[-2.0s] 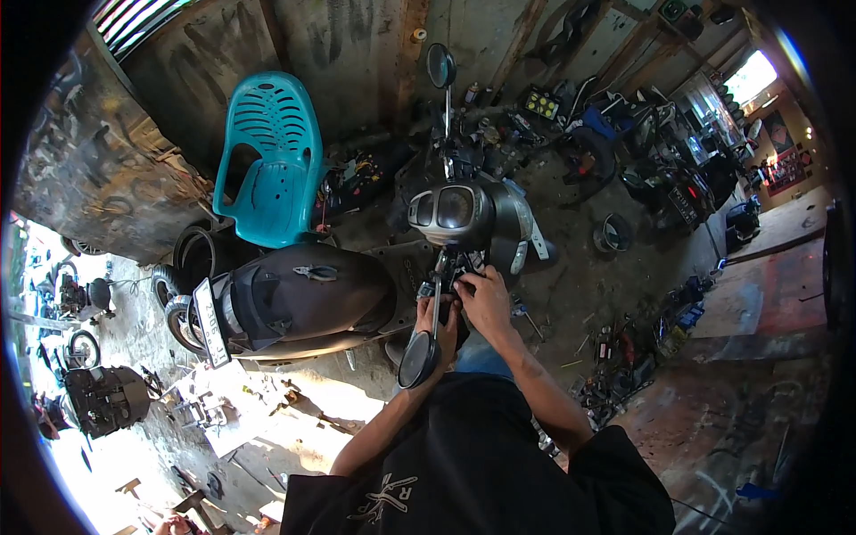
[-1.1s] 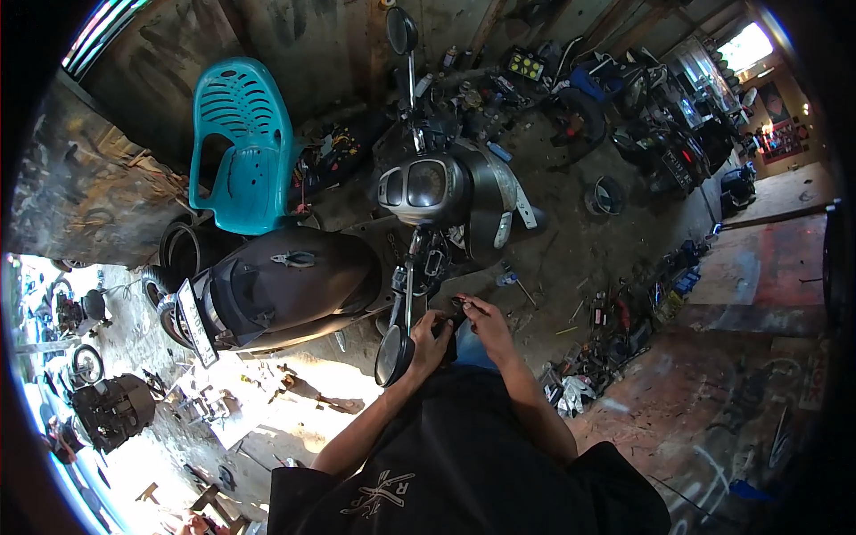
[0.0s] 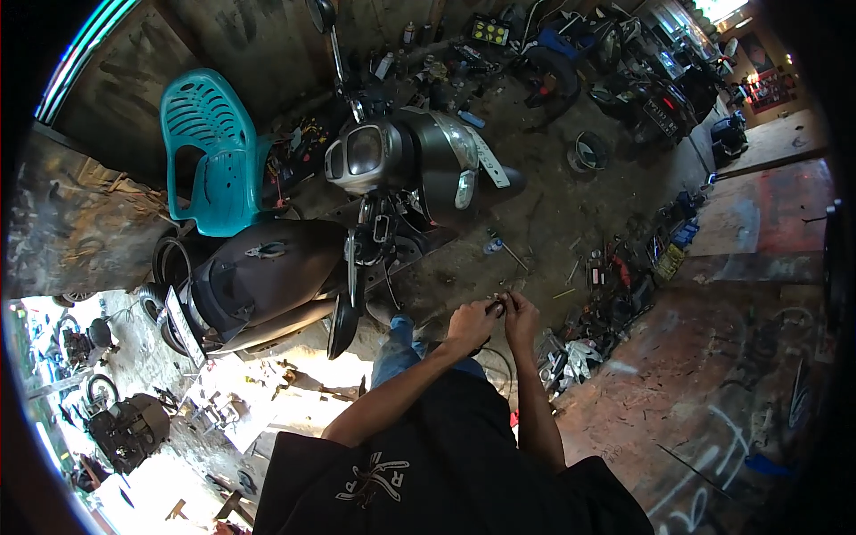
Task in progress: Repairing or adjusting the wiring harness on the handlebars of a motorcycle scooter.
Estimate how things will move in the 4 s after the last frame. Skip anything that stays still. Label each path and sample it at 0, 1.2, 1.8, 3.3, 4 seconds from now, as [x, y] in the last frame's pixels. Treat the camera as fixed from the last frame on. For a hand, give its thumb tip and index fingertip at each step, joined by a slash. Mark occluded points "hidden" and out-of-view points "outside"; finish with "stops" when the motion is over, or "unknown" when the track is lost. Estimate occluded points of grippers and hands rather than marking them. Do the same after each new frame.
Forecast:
black cloth rag: [494, 309] [486, 323] [423, 284] [395, 265] [393, 262]
left hand: [500, 306]/[493, 308] [486, 329]/[479, 325] [424, 292]/[429, 302] [390, 264]/[379, 253] [386, 267]/[380, 250]
right hand: [506, 295]/[505, 296] [491, 311]/[487, 307] [431, 267]/[429, 245] [388, 242]/[396, 227] [385, 240]/[398, 230]

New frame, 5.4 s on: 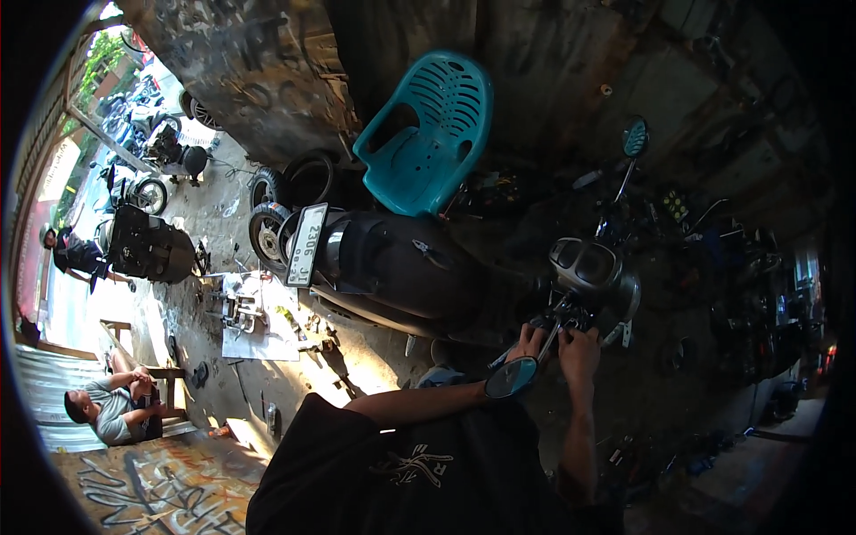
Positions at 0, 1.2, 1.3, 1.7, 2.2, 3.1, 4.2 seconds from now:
black cloth rag: [555, 341] [568, 409] [566, 406] [569, 405] [580, 415] [565, 384] [546, 369]
left hand: [549, 351]/[544, 331] [576, 414]/[571, 403] [573, 413]/[567, 402] [571, 407]/[560, 407] [586, 417]/[576, 421] [559, 391]/[552, 395] [544, 357]/[538, 351]
right hand: [562, 332]/[569, 333] [584, 408]/[586, 400] [582, 409]/[582, 404] [589, 402]/[585, 399] [601, 405]/[589, 406] [590, 373]/[589, 367] [564, 336]/[569, 330]

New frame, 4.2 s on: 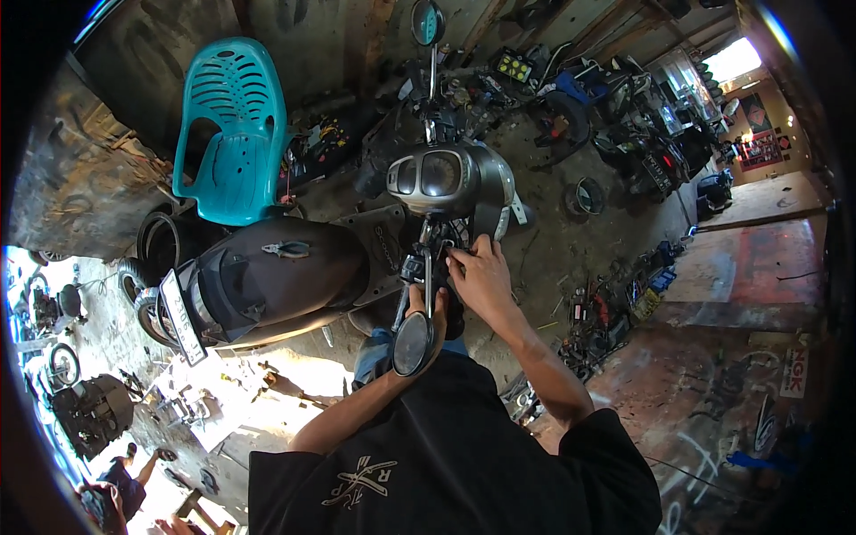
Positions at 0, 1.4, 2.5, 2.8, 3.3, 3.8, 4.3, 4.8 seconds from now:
black cloth rag: [452, 302] [444, 301] [496, 307] [499, 313] [502, 329] [508, 314] [478, 306] [440, 294]
left hand: [443, 292]/[434, 289] [434, 290]/[436, 283] [501, 310]/[492, 287] [505, 301]/[499, 304] [514, 311]/[509, 316] [506, 318]/[504, 308] [486, 309]/[474, 302] [431, 283]/[433, 289]
right hand: [451, 262]/[453, 252] [438, 264]/[441, 255] [518, 305]/[514, 296] [523, 300]/[521, 287] [524, 316]/[523, 304] [515, 308]/[515, 308] [500, 287]/[498, 292] [438, 254]/[448, 242]

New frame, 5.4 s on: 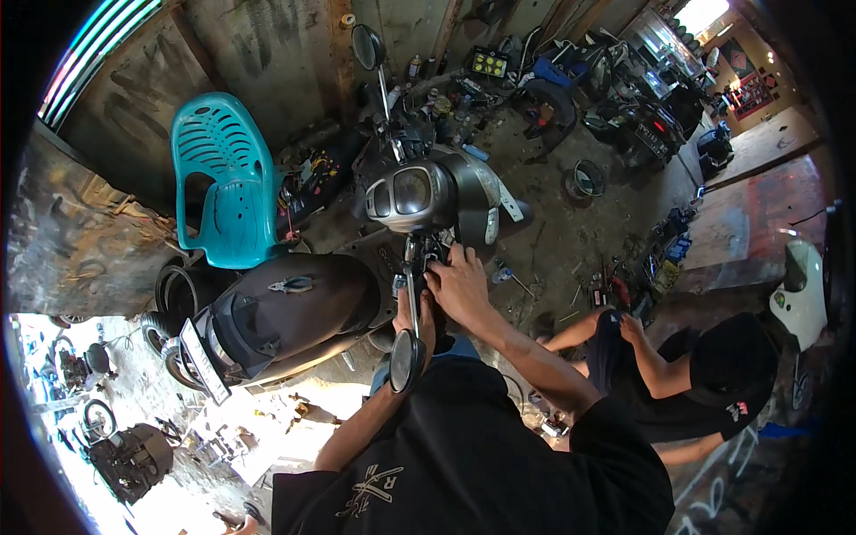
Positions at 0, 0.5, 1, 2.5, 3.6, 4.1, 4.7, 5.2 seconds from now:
black cloth rag: [437, 313] [433, 318] [425, 310] [433, 312] [419, 299] [416, 296] [423, 301] [457, 314]
left hand: [421, 295]/[411, 288] [434, 291]/[424, 282] [431, 305]/[416, 281] [426, 300]/[420, 291] [432, 296]/[419, 291] [430, 295]/[417, 289] [434, 298]/[422, 293] [471, 330]/[462, 311]
right hand: [431, 276]/[432, 263] [429, 288]/[433, 274] [419, 280]/[434, 271] [426, 278]/[434, 273] [552, 230]/[561, 210] [720, 123]/[723, 111] [653, 83]/[646, 70] [447, 301]/[450, 284]

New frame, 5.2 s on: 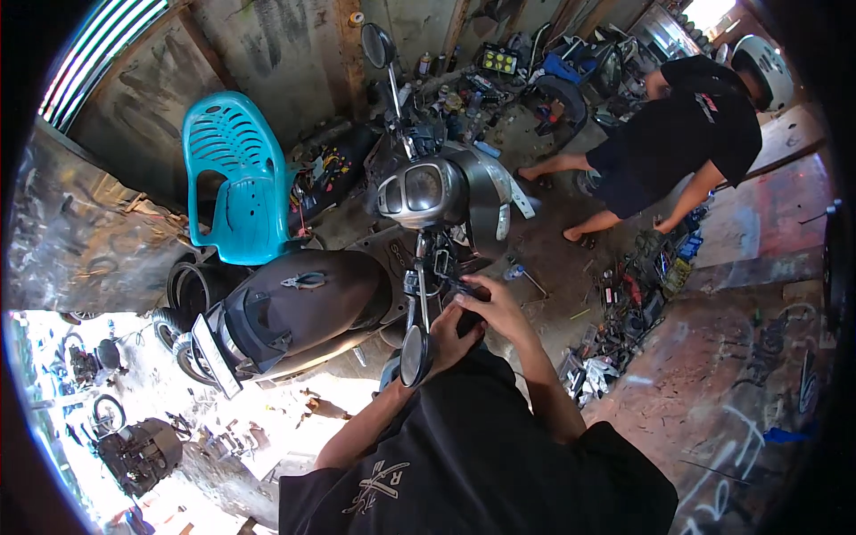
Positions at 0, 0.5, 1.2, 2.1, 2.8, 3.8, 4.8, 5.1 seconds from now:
black cloth rag: [469, 310] [516, 330] [539, 353] [558, 318] [520, 324] [445, 311] [430, 304] [434, 307]
left hand: [483, 326]/[474, 307] [522, 337]/[512, 326] [553, 334]/[551, 334] [558, 321]/[558, 316] [519, 310]/[517, 308] [444, 304]/[438, 289] [435, 317]/[428, 289] [437, 309]/[429, 293]
right hand: [459, 297]/[462, 280] [538, 315]/[538, 312] [561, 323]/[563, 317] [564, 312]/[564, 318] [530, 299]/[527, 304] [442, 278]/[447, 268] [428, 275]/[442, 268] [432, 274]/[442, 274]

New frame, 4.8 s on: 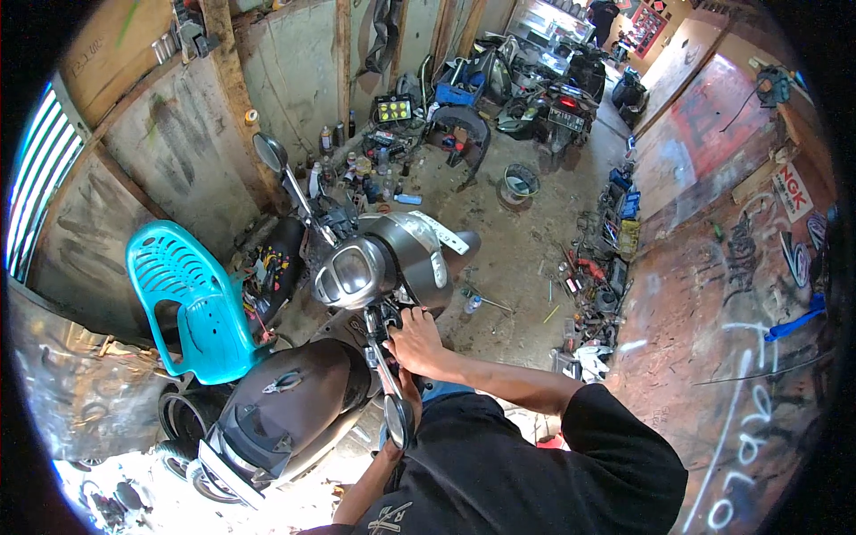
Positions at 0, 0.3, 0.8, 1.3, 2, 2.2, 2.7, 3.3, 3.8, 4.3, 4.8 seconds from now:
black cloth rag: [399, 369] [405, 369] [411, 368] [412, 376] [430, 395] [438, 389] [454, 402] [450, 413] [440, 430] [437, 467] [438, 464]
small thin metal wire: hidden hidden hidden hidden hidden hidden [469, 383] [464, 383] [414, 321] [398, 324] [396, 318]
left hand: [407, 379]/[391, 357] [408, 371]/[395, 359] [409, 364]/[404, 358] [409, 368]/[404, 362] [442, 387]/[438, 388] [454, 377]/[442, 374] [470, 385]/[454, 376] [463, 394]/[455, 392] [429, 405]/[421, 403] [416, 449]/[410, 448] [415, 446]/[409, 444]
right hand: [387, 344]/[398, 333] [391, 342]/[400, 338] [395, 344]/[402, 334] [394, 347]/[400, 337] [472, 337]/[457, 324] [473, 337]/[459, 318] [479, 343]/[454, 320] [475, 376]/[465, 367] [425, 325]/[424, 319] [406, 323]/[406, 320] [407, 319]/[406, 316]

